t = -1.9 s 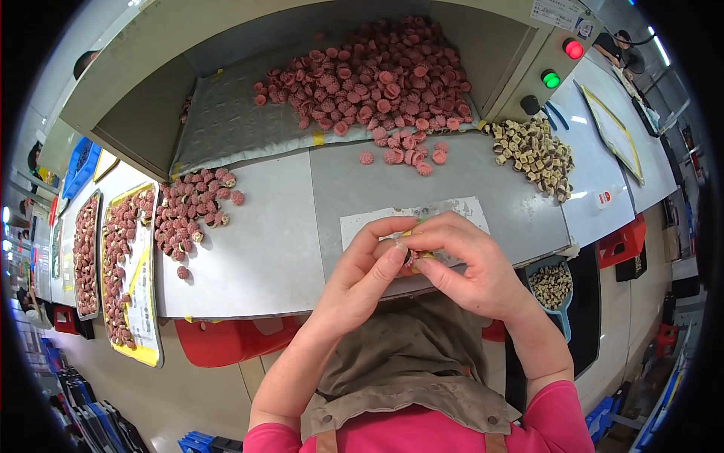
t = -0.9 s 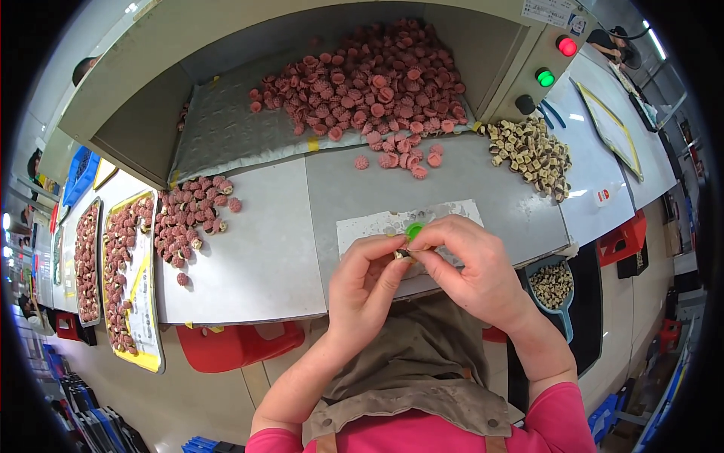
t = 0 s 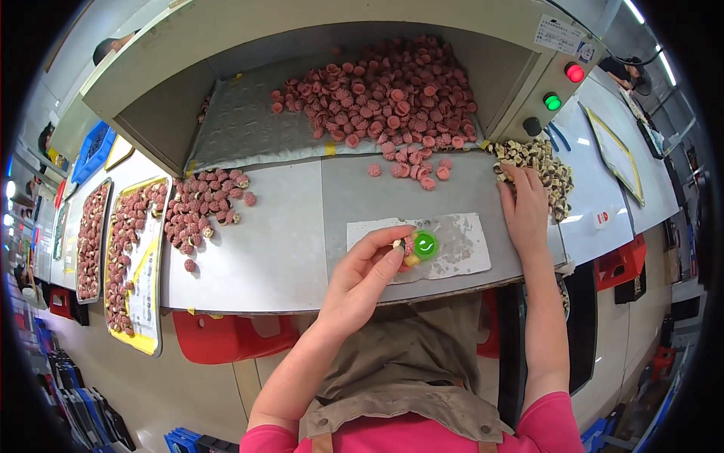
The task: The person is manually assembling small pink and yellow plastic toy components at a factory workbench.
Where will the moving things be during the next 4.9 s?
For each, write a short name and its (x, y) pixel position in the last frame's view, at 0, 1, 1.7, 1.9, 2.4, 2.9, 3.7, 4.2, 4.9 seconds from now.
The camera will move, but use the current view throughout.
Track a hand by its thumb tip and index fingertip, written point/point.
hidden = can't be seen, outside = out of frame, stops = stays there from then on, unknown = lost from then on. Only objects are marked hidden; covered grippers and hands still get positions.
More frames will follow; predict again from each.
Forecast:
pink plastic shell: hidden hidden (346, 213) (390, 230) (387, 232) (391, 232) (389, 235) (391, 234) (404, 247)
cream and brown toy body: hidden hidden (491, 194) (477, 198) (471, 197) (469, 199) (423, 246) (419, 247) (408, 252)
left hand: (395, 254)/(404, 232) (217, 213)/(211, 199) (343, 217)/(346, 203) (372, 232)/(381, 214) (369, 234)/(387, 217) (375, 236)/(390, 213) (379, 238)/(387, 218) (376, 234)/(390, 220) (393, 246)/(408, 235)
right hand: (504, 186)/(506, 169) (495, 187)/(493, 171) (495, 200)/(492, 187) (483, 208)/(481, 190) (478, 206)/(475, 189) (479, 205)/(473, 194) (437, 254)/(424, 240) (434, 252)/(423, 239) (418, 260)/(410, 242)

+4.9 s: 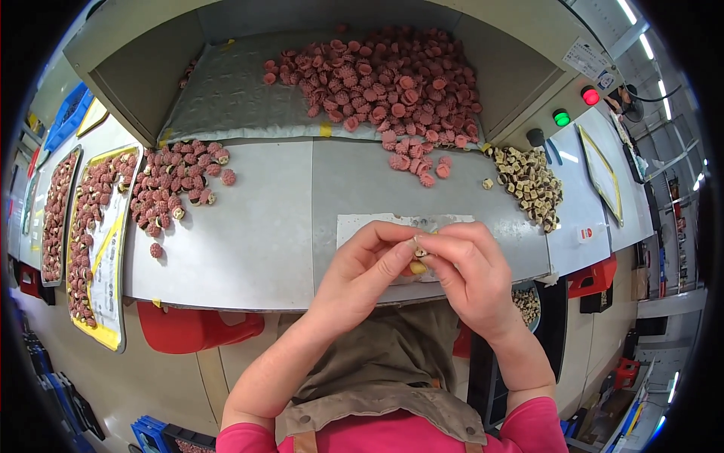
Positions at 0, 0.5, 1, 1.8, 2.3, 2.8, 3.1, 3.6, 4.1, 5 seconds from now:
pink plastic shell: (413, 246) (419, 270) (422, 270) (428, 270) (432, 264) (421, 261) hidden hidden hidden hidden
cream and brown toy body: (420, 253) (427, 271) (425, 269) (423, 265) (425, 261) (413, 260) hidden hidden hidden hidden
left hand: (403, 244)/(417, 233) (413, 258)/(416, 220) (424, 261)/(426, 224) (418, 261)/(426, 229) (420, 266)/(424, 243) (413, 270)/(416, 250) (224, 228)/(219, 211) (258, 151)/(258, 132) (350, 156)/(347, 145) (370, 228)/(385, 209)
right hand: (428, 261)/(425, 242) (421, 286)/(424, 256) (418, 287)/(422, 256) (437, 277)/(428, 258) (449, 274)/(453, 263) (439, 267)/(440, 260) (498, 214)/(499, 194) (495, 200)/(497, 185) (497, 201)/(498, 187) (496, 202)/(491, 191)

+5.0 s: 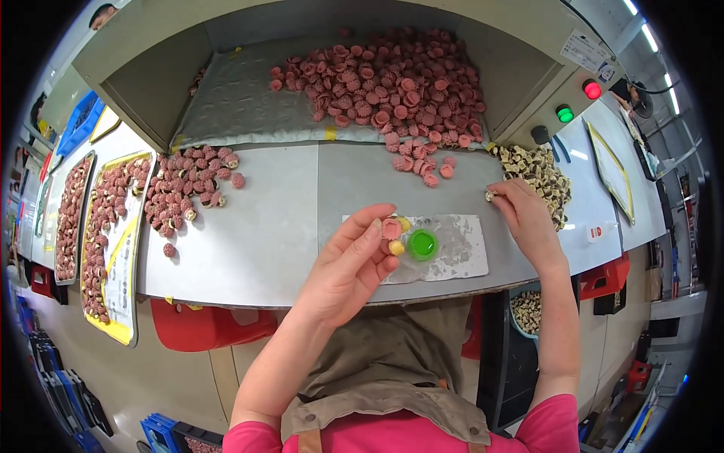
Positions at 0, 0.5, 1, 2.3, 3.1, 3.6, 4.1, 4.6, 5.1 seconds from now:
pink plastic shell: (390, 229) (397, 233) (400, 233) (416, 259) (420, 255) (416, 252) hidden hidden hidden
cream and brown toy body: (490, 196) (428, 245) (425, 243) (423, 256) (414, 254) (409, 249) hidden hidden hidden
left hand: (370, 226)/(386, 207) (389, 237)/(396, 215) (390, 235)/(399, 216) (405, 251)/(413, 222) (399, 239)/(413, 216) (400, 244)/(411, 219) (122, 227)/(118, 218) (339, 130)/(337, 114) (340, 177)/(338, 160)
right hand: (500, 200)/(496, 189) (443, 251)/(436, 237) (441, 248)/(434, 235) (421, 267)/(426, 237) (414, 274)/(417, 238) (430, 263)/(420, 238) (518, 187)/(515, 174) (507, 205)/(506, 191) (514, 208)/(511, 198)

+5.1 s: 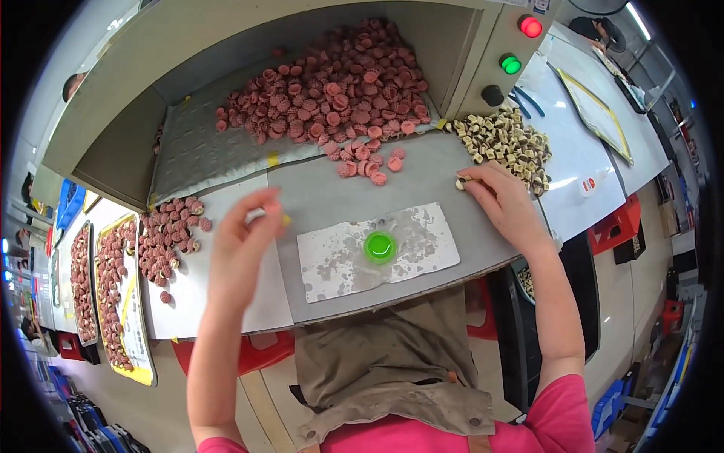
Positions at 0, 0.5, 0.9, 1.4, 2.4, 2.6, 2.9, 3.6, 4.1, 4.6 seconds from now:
pink plastic shell: hidden (327, 242) (328, 245) (324, 245) (338, 257) (333, 259) (329, 256) (337, 258) (332, 253) (335, 253)
cream and brown toy body: (460, 183) (458, 183) (454, 188) (388, 238) (347, 255) (339, 260) (338, 259) stops
left hand: (272, 209)/(271, 191) (323, 250)/(326, 223) (311, 250)/(322, 224) (309, 251)/(321, 228) (323, 258)/(340, 239) (322, 257)/(340, 239) (318, 262)/(328, 235) (322, 257)/(336, 230) (317, 257)/(331, 239) (324, 266)/(323, 246)
right hand: (474, 187)/(469, 176) (472, 189)/(468, 177) (465, 194)/(462, 181) (405, 239)/(395, 226) (365, 262)/(353, 241) (350, 266)/(337, 248) (348, 267)/(339, 250) (345, 272)/(340, 247) (344, 266)/(342, 248) (342, 269)/(348, 245)

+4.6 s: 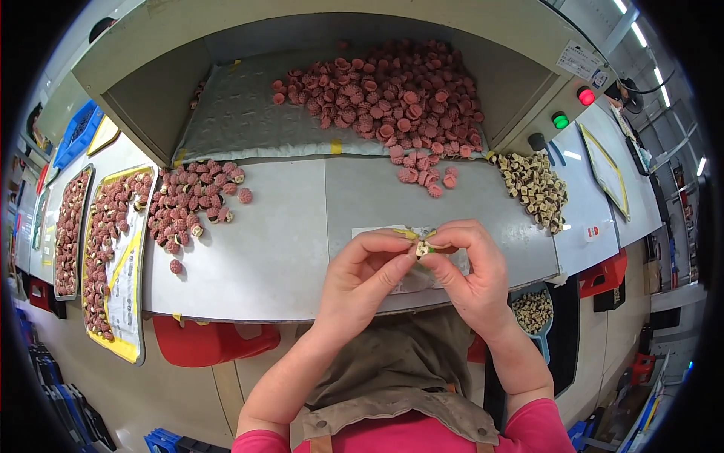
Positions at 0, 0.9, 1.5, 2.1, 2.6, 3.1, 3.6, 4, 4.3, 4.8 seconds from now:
pink plastic shell: (417, 247) (436, 263) (491, 321) (453, 376) hidden hidden hidden hidden hidden hidden
cream and brown toy body: (422, 249) (444, 261) (485, 321) (447, 377) hidden hidden hidden hidden hidden hidden
cream and brown toy body: hidden hidden hidden hidden hidden hidden (520, 192) (506, 193) (484, 189) (477, 186)
left hand: (403, 258)/(403, 240) (419, 258)/(407, 210) (485, 313)/(470, 273) (441, 380)/(435, 326) (180, 329)/(180, 307) (144, 193)/(137, 175) (432, 198)/(441, 182) (375, 206)/(373, 195) (402, 254)/(396, 228) (398, 249)/(404, 228)
right hand: (422, 263)/(435, 242) (430, 280)/(440, 250) (486, 341)/(501, 304) (462, 381)/(458, 368) (388, 403)/(369, 382) (550, 275)/(549, 260) (526, 199)/(528, 187) (509, 203)/(510, 190) (490, 194)/(488, 183) (483, 194)/(483, 183)

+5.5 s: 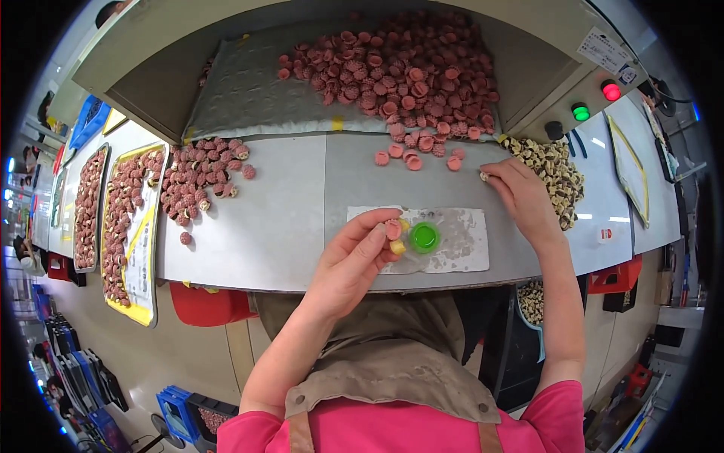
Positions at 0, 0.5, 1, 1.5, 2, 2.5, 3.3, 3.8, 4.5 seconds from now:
pink plastic shell: (393, 229) (392, 234) (391, 235) (396, 240) (409, 252) (415, 261) (448, 276) hidden hidden
cream and brown toy body: (484, 176) (432, 233) (425, 235) (403, 241) (416, 255) (422, 262) (441, 272) hidden hidden
left hand: (377, 232)/(393, 211) (388, 243)/(395, 219) (379, 236)/(389, 218) (384, 238)/(395, 222) (396, 254)/(397, 217) (408, 260)/(407, 215) (436, 262)/(438, 237) (291, 240)/(293, 219) (341, 158)/(345, 140)
right hand: (495, 181)/(489, 171) (446, 238)/(443, 223) (435, 243)/(432, 230) (414, 248)/(411, 232) (412, 267)/(415, 243) (413, 280)/(413, 251) (453, 287)/(449, 266) (516, 263)/(515, 241) (559, 222)/(564, 212)

